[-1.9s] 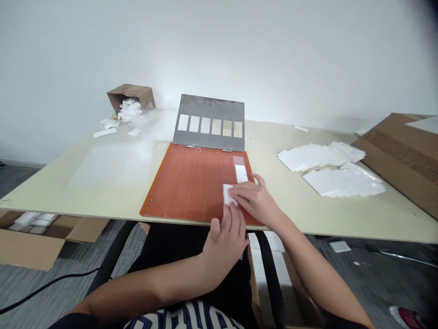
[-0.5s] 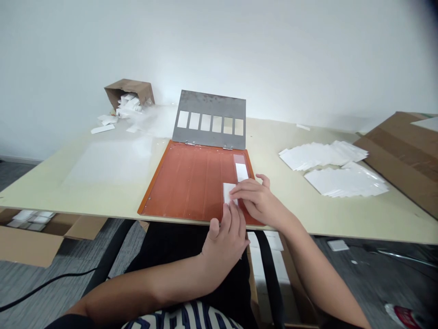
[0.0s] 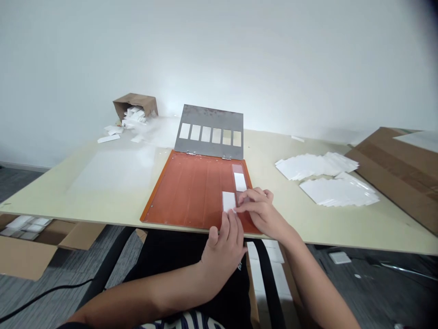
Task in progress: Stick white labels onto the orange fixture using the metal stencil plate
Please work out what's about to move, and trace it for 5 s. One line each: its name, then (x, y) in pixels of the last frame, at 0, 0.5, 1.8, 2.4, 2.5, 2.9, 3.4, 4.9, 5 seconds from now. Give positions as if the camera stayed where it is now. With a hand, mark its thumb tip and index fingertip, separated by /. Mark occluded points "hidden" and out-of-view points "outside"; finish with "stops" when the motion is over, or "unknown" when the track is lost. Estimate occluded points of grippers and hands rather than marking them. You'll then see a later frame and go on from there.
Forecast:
white label wrapped in clear film: (229, 202) (229, 207) (306, 186) hidden hidden hidden hidden hidden hidden
left hand: (243, 240)/(236, 218) (237, 239)/(238, 224) (262, 237)/(258, 226) (258, 238)/(247, 220) (257, 238)/(246, 219) (262, 242)/(249, 216) (271, 245)/(251, 206) (263, 213)/(243, 189) (262, 212)/(243, 190)
right hand: (251, 203)/(233, 212) (257, 211)/(246, 207) (317, 187)/(311, 183) (257, 192)/(250, 189) (251, 192)/(243, 188) (254, 190)/(240, 188) (256, 191)/(239, 189) (254, 189)/(244, 182) (254, 189)/(244, 182)

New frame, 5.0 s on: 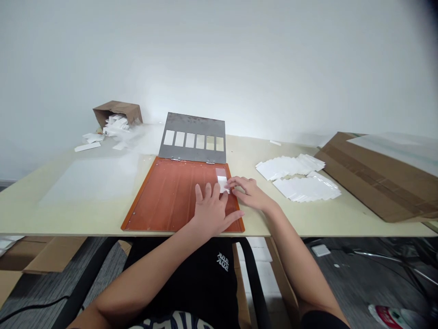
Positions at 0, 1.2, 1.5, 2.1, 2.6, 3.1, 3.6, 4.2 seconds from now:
white label wrapped in clear film: (223, 185) (223, 183) (222, 183) (223, 183) (226, 199) (227, 205) stops
left hand: (242, 212)/(226, 193) (242, 213)/(227, 193) (246, 216)/(231, 195) (248, 216)/(231, 199) (258, 248)/(235, 217) (258, 261)/(236, 222) stops
right hand: (236, 191)/(227, 185) (229, 184)/(227, 188) (229, 185)/(227, 188) (228, 184)/(222, 179) (233, 201)/(226, 197) (234, 207)/(227, 203) stops

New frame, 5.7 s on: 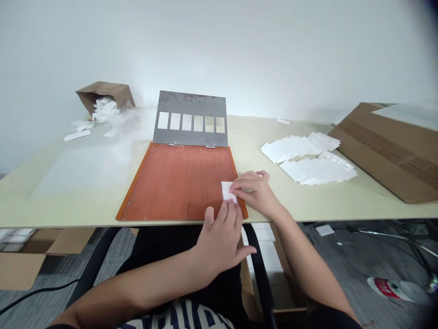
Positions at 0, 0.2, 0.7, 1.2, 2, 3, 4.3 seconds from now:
white label wrapped in clear film: (229, 192) (228, 192) (228, 191) (228, 192) (228, 192) (229, 205) (261, 151)
right hand: (233, 187)/(232, 193) (233, 190)/(231, 195) (233, 192)/(229, 196) (233, 192)/(228, 196) (239, 194)/(223, 197) (249, 206)/(255, 224) (264, 152)/(263, 152)

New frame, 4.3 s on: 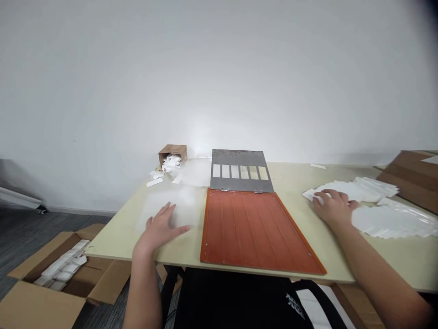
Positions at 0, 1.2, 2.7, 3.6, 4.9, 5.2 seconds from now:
clear plastic backing sheet: (171, 207) (170, 209) (161, 186) (168, 195) (148, 203) (199, 184)
translucent film strip: hidden hidden hidden (178, 184) (180, 181) (215, 189)
left hand: (187, 223)/(174, 205) (191, 221)/(189, 218) (173, 205)/(182, 201) (186, 207)/(183, 202) (195, 211)/(191, 208) (210, 200)/(210, 201)
right hand: (316, 197)/(314, 196) (321, 198)/(317, 199) (183, 181)/(184, 169) (190, 211)/(192, 209) (206, 210)/(200, 214) (231, 207)/(227, 212)

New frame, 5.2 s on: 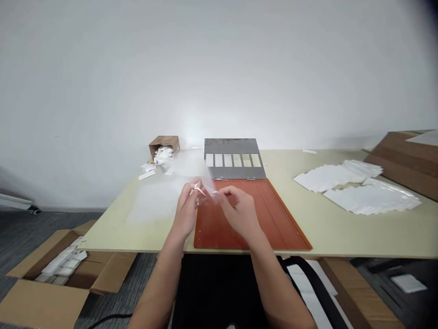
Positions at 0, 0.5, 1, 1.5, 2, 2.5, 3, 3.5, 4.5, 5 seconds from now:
clear plastic backing sheet: (188, 174) (231, 161) (248, 170) (248, 168) (243, 166) (219, 156) (180, 162) (183, 161) (187, 162) (187, 162)
translucent film strip: (205, 178) (263, 181) (282, 193) (285, 199) (286, 201) (287, 208) (284, 206) (283, 206) (281, 204) (276, 202)
left hand: (200, 189)/(201, 191) (237, 173)/(227, 154) (263, 173)/(246, 160) (259, 175)/(242, 160) (254, 177)/(238, 159) (224, 158)/(216, 142) (182, 168)/(181, 171) (180, 161)/(174, 155) (196, 187)/(186, 182) (188, 211)/(186, 203)
right hand: (221, 195)/(217, 200) (277, 196)/(271, 199) (297, 213)/(290, 215) (301, 220)/(294, 223) (304, 224)/(297, 226) (305, 228)/(299, 230) (298, 228)/(286, 223) (298, 228)/(286, 223) (290, 224)/(283, 221) (283, 221)/(279, 215)

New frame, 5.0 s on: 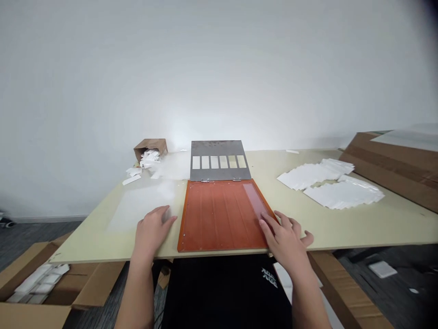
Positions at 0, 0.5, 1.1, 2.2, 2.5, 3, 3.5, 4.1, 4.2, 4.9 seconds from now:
clear plastic backing sheet: (144, 206) (139, 209) (142, 209) (145, 215) (145, 215) (150, 225) (166, 214) (195, 209) (195, 209) (200, 207)
translucent film strip: hidden hidden hidden hidden hidden (176, 224) (191, 207) (218, 199) (222, 200) (234, 203)
left hand: (173, 216)/(171, 208) (148, 216)/(149, 209) (154, 226)/(158, 225) (171, 233)/(170, 232) (172, 232)/(172, 231) (171, 228)/(170, 225) (197, 227)/(186, 205) (211, 214)/(203, 193) (215, 214)/(206, 192) (211, 210)/(197, 192)
right hand: (264, 221)/(262, 215) (240, 221)/(240, 213) (161, 235)/(162, 216) (175, 232)/(173, 231) (179, 232)/(174, 232) (190, 222)/(187, 228) (208, 211)/(205, 216) (233, 211)/(230, 215) (236, 212)/(233, 216) (252, 217)/(248, 221)

